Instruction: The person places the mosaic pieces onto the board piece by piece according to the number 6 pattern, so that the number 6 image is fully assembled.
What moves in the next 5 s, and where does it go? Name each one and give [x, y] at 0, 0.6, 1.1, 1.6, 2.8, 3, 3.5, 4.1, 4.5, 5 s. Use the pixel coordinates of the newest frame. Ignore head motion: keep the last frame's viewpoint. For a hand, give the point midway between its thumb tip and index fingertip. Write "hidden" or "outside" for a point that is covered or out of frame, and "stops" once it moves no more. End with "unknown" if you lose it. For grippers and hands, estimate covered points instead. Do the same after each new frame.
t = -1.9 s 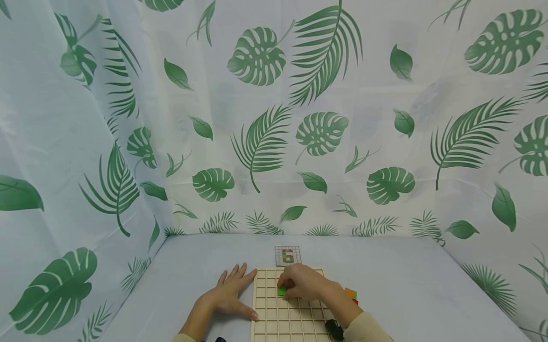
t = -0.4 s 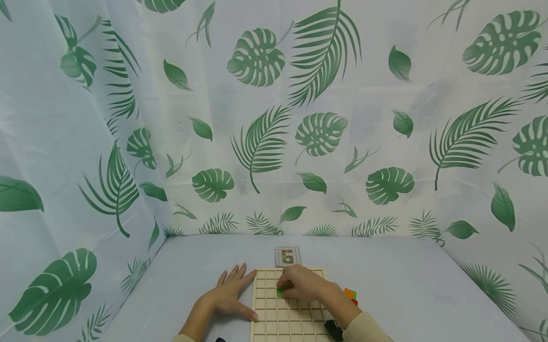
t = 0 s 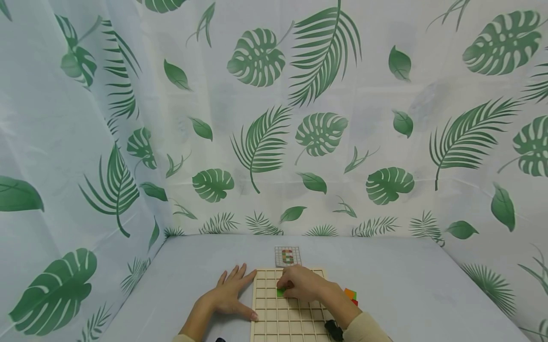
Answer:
right hand: [288, 292] [291, 281] [298, 272] [310, 264] [332, 273] [335, 277] [346, 284] [355, 292] stops

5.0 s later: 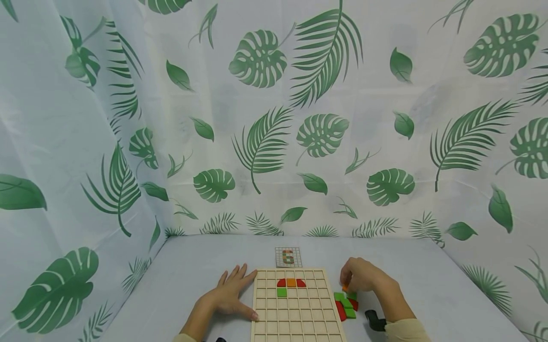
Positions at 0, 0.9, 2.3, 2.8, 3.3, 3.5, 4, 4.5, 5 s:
orange square tile: [346, 289] [344, 287] [308, 273] [298, 279] [291, 287] [289, 292] [284, 301] stops
right hand: [355, 289] [352, 289] [315, 272] [305, 281] [296, 289] [294, 293] [292, 302] stops

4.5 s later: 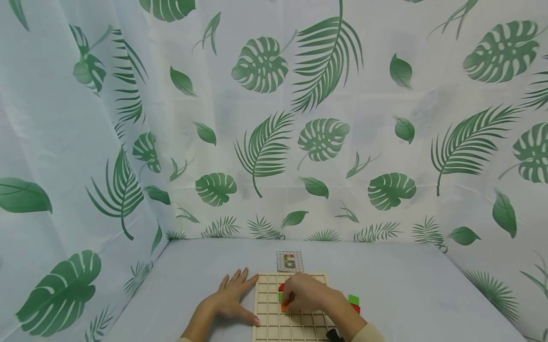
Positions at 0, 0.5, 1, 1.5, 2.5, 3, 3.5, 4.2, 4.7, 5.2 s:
right hand: [293, 310] [292, 310] [291, 310] [291, 309] [305, 281] [318, 275] [333, 281] [346, 290] [354, 303] [356, 308]

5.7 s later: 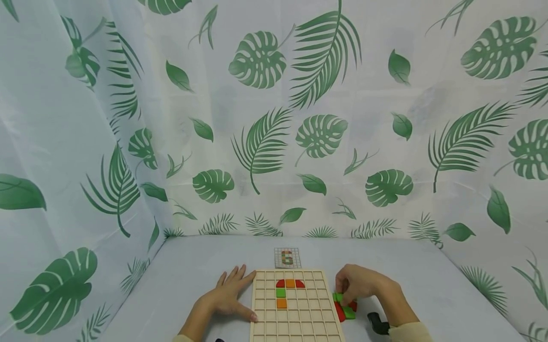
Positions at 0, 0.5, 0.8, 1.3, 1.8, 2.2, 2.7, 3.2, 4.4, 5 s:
green square tile: [340, 298] [325, 279] [316, 276] [304, 279] [300, 282] [297, 285] [295, 292] [293, 299] stops
right hand: [350, 299] [331, 279] [321, 276] [311, 280] [306, 284] [303, 287] [299, 296] [299, 302] [297, 306] [307, 291]

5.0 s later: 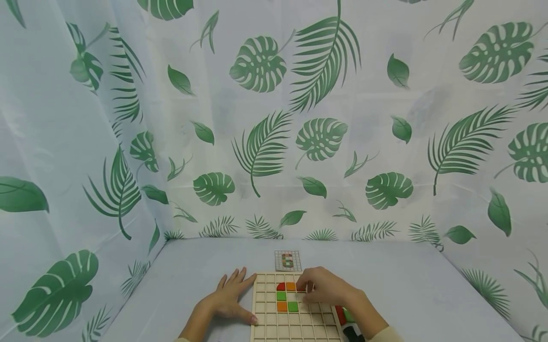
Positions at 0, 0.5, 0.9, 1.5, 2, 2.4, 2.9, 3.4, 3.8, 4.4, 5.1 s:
right hand: [308, 294] [323, 282] [334, 288] [345, 304] [348, 307] [348, 310] [348, 309] [349, 312] [349, 311] [348, 307] [347, 306]

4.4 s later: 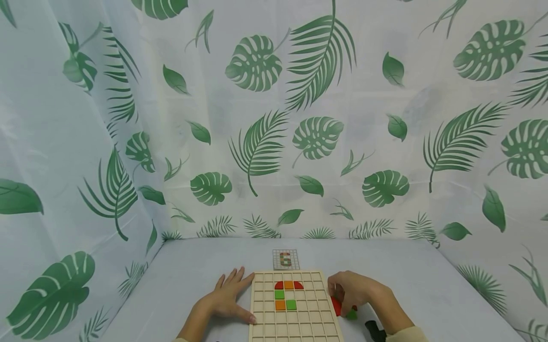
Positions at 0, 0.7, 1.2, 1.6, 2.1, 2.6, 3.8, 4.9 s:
red quarter-circle tile: [336, 305] [334, 303] [335, 301] [332, 292] [321, 282] [311, 284] [303, 294] [302, 303]
right hand: [346, 305] [344, 304] [343, 299] [339, 291] [324, 280] [316, 281] [307, 291] [306, 301]

